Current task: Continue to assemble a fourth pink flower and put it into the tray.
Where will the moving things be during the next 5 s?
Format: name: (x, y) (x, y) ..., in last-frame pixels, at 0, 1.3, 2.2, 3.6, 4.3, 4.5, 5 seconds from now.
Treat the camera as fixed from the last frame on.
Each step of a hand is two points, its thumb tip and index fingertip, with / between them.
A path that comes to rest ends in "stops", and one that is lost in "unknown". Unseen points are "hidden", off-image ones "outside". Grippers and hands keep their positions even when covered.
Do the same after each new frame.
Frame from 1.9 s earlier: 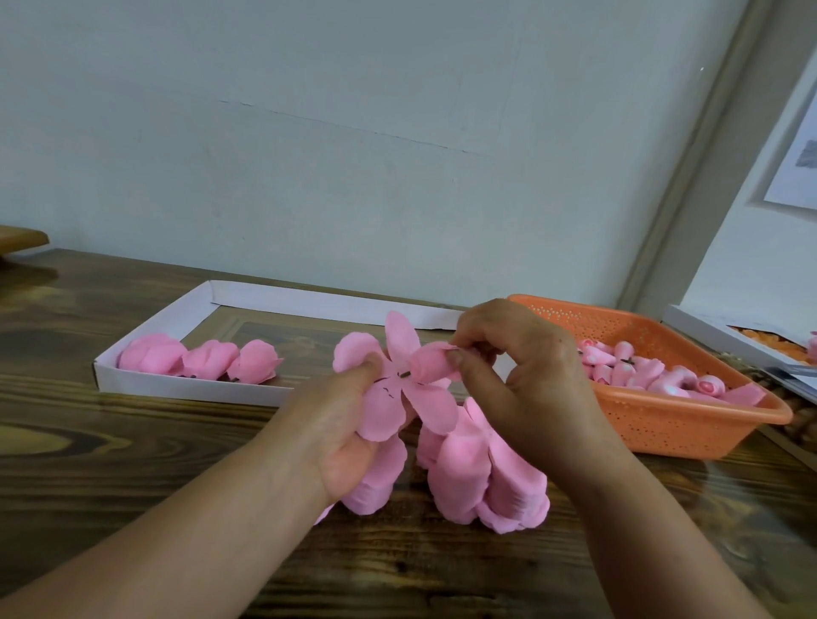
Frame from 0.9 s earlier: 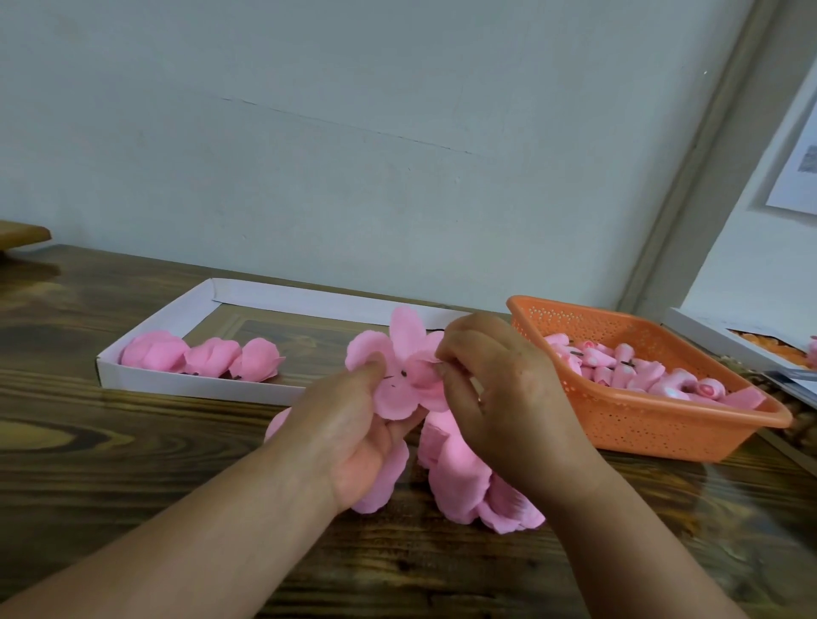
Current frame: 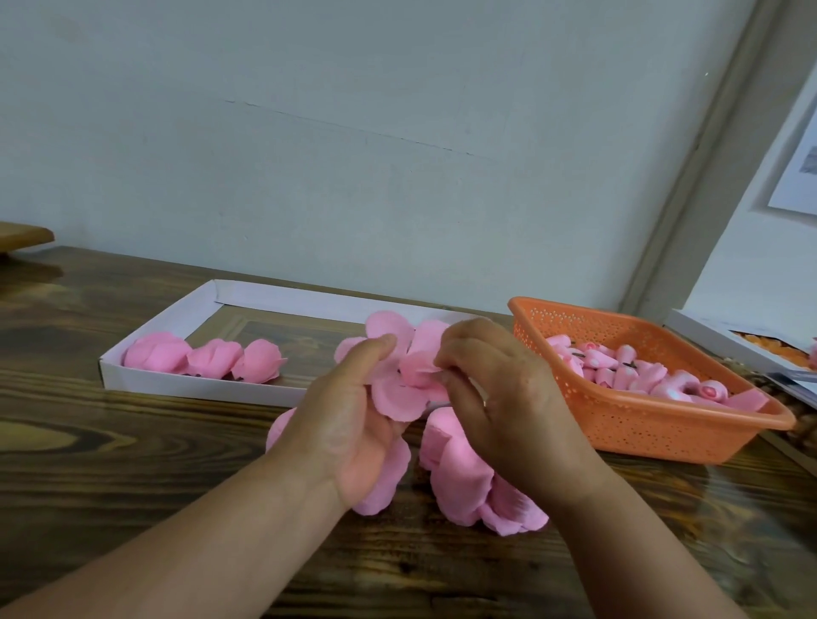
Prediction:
pink fabric flower: (411, 366) (430, 385) (433, 391) (439, 398) (436, 408) (440, 407) (434, 398)
left hand: (397, 341)/(419, 341) (411, 367)/(426, 378) (430, 375)/(427, 370) (412, 356)/(456, 402) (448, 385)/(450, 377) (444, 394)/(445, 374) (409, 372)/(431, 385)
right hand: (453, 364)/(441, 372) (456, 365)/(454, 369) (437, 378)/(442, 354) (449, 377)/(448, 374) (424, 380)/(428, 384) (446, 375)/(444, 380) (451, 373)/(445, 386)

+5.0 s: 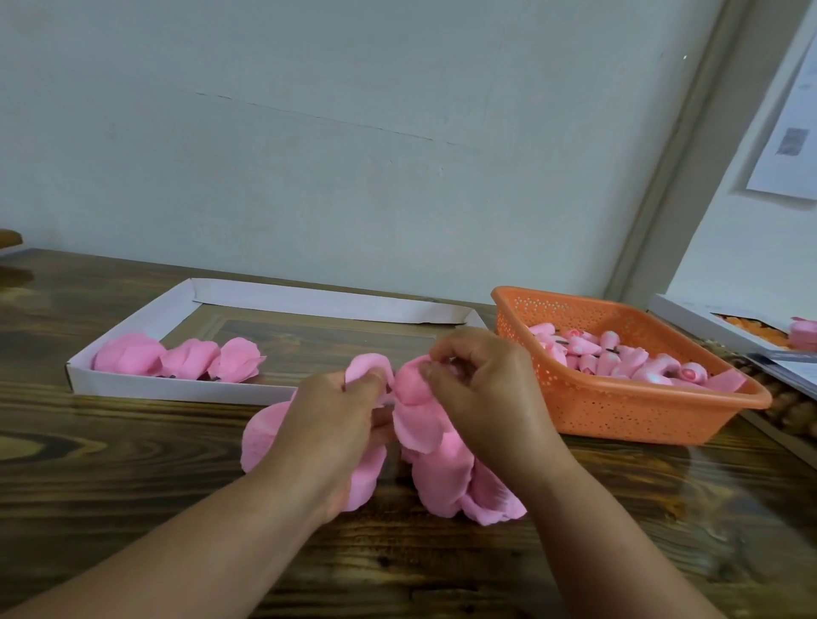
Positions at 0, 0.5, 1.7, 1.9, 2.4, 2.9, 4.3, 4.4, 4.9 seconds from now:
pink fabric flower: (411, 391) (413, 382) (410, 392) (415, 385) (407, 395) (404, 398) (422, 403) (428, 400) (437, 394)
left hand: (385, 366)/(407, 378) (395, 371)/(402, 385) (395, 377)/(414, 350) (440, 387)/(444, 353) (405, 359)/(421, 350) (399, 369)/(413, 377) (415, 399)/(432, 381) (402, 410)/(417, 376) (437, 420)/(439, 413)
right hand: (428, 365)/(421, 378) (428, 357)/(419, 364) (425, 361)/(420, 371) (429, 355)/(424, 366) (419, 368)/(409, 386) (413, 372)/(405, 389) (427, 374)/(421, 380) (434, 370)/(431, 375) (441, 372)/(435, 373)

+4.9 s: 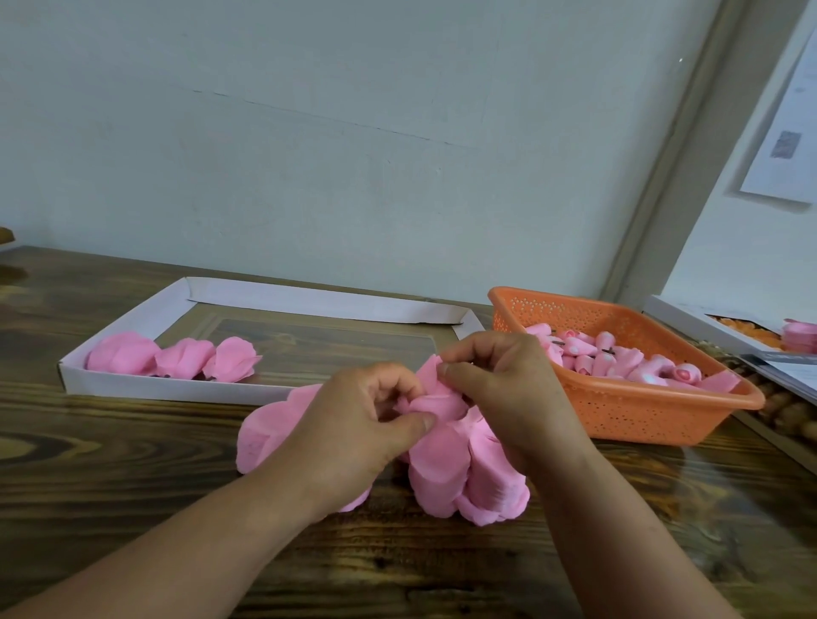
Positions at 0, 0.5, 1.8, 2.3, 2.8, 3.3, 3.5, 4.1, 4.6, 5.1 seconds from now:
pink fabric flower: (434, 393) (427, 397) (431, 395) (426, 384) (425, 388) (427, 394) (418, 395) (410, 387) (414, 384) (422, 379)
left hand: (434, 419)/(437, 412) (421, 394)/(420, 402) (411, 387)/(426, 382) (415, 394)/(430, 376) (417, 389)/(434, 379) (424, 396)/(430, 381) (423, 399)/(424, 379) (417, 381)/(424, 369) (417, 387)/(422, 377) (418, 393)/(429, 370)
right hand: (439, 371)/(432, 372) (427, 364)/(426, 381) (438, 367)/(436, 380) (451, 399)/(426, 379) (430, 370)/(436, 371) (432, 355)/(438, 373) (429, 353)/(429, 373) (417, 430)/(388, 380) (429, 421)/(417, 399) (408, 411)/(407, 403)

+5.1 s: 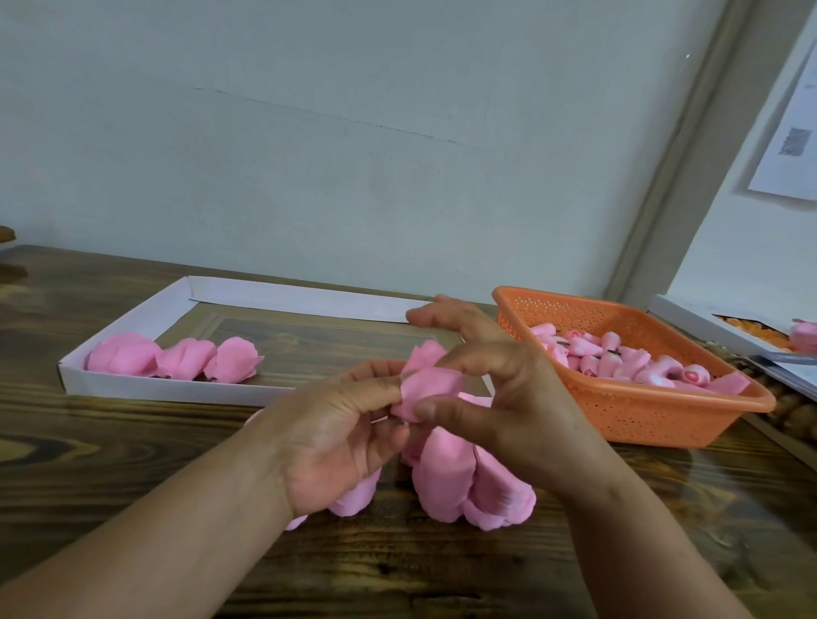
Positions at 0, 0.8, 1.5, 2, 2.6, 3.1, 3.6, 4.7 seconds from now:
pink fabric flower: (426, 382) (431, 371) (423, 360) (424, 361) (430, 370) (419, 360) stops
left hand: (422, 396)/(434, 372) (415, 369)/(434, 364) (405, 357)/(438, 358) (407, 365)/(443, 367) (417, 372)/(454, 374) (407, 362)/(435, 355) (411, 366)/(423, 347) (422, 376)/(421, 355)
right hand: (412, 415)/(411, 407) (419, 376)/(419, 383) (439, 392)/(437, 381) (434, 401)/(430, 372) (442, 370)/(438, 402) (432, 364)/(435, 386) (437, 355)/(448, 369) (409, 353)/(431, 307)

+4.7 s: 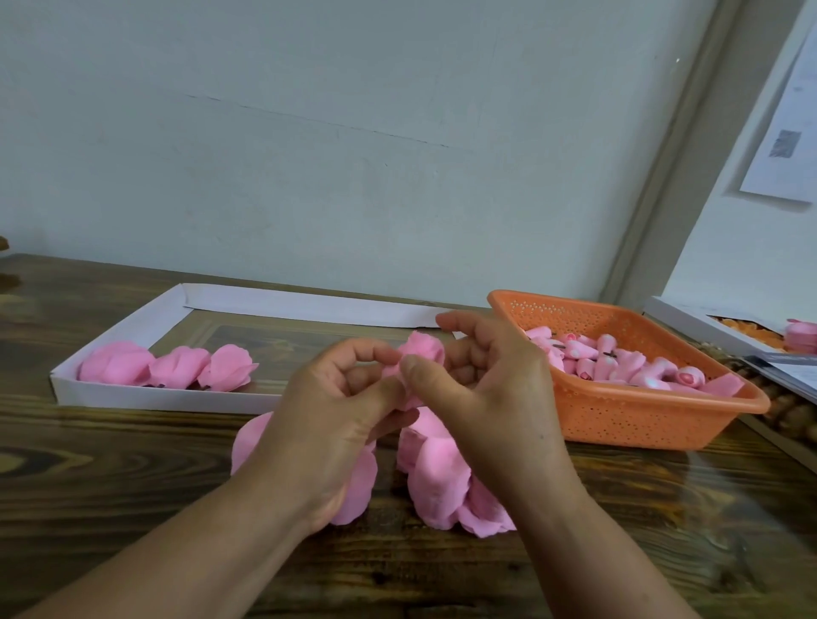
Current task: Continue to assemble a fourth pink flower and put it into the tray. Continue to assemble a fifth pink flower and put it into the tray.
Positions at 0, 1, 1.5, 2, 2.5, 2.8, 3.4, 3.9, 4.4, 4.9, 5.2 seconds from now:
pink fabric flower: (417, 364) (416, 393) (390, 455) (339, 371) (359, 365) (369, 357) (249, 305) (236, 383) hidden hidden hidden
left hand: (414, 383)/(414, 361) (450, 418)/(411, 337) unknown
right hand: (401, 360)/(423, 313) (423, 372)/(428, 385) (391, 407)/(385, 402) (358, 424)/(367, 400) (371, 392)/(376, 389) (370, 378)/(374, 388) (471, 349)/(479, 332) (508, 362)/(512, 352) (506, 366)/(504, 356) (500, 369)/(497, 359) (561, 322)/(560, 324)

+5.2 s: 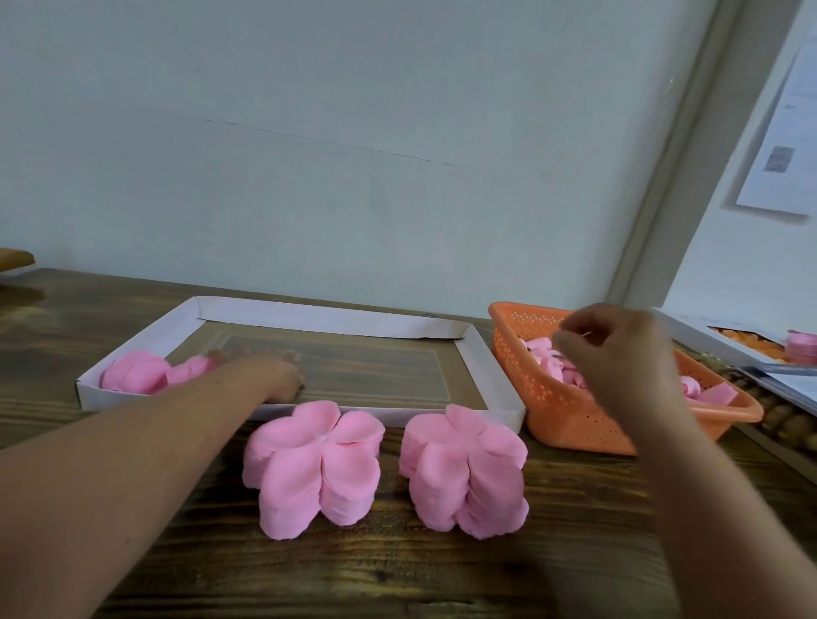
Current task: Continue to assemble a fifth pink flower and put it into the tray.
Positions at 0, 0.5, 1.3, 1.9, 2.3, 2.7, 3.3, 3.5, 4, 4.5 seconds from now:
pink five-petal fabric layer: (318, 442) (318, 442) (320, 444) (331, 418) (390, 337) (402, 363) (397, 392) (396, 396) (420, 366) (404, 350)
rolled pink bud with stem: hidden hidden (622, 337) (619, 317) (524, 315) (474, 340) (473, 358) (469, 362) (458, 354) (468, 349)
left hand: (293, 375)/(292, 361) (303, 373)/(292, 356) (363, 423)/(380, 418) (353, 364)/(341, 365) (378, 308)/(373, 319) (373, 316)/(401, 325) (397, 356)/(406, 353) (389, 357)/(396, 358) (396, 342)/(431, 364) (386, 348)/(415, 350)
right hand: (555, 333)/(554, 334) (632, 391)/(636, 392) (622, 336)/(615, 345) (604, 309)/(601, 304) (511, 318)/(512, 306) (463, 340)/(449, 336) (457, 369)/(451, 361) (448, 380)/(446, 365) (442, 369)/(433, 355) (449, 355)/(448, 345)

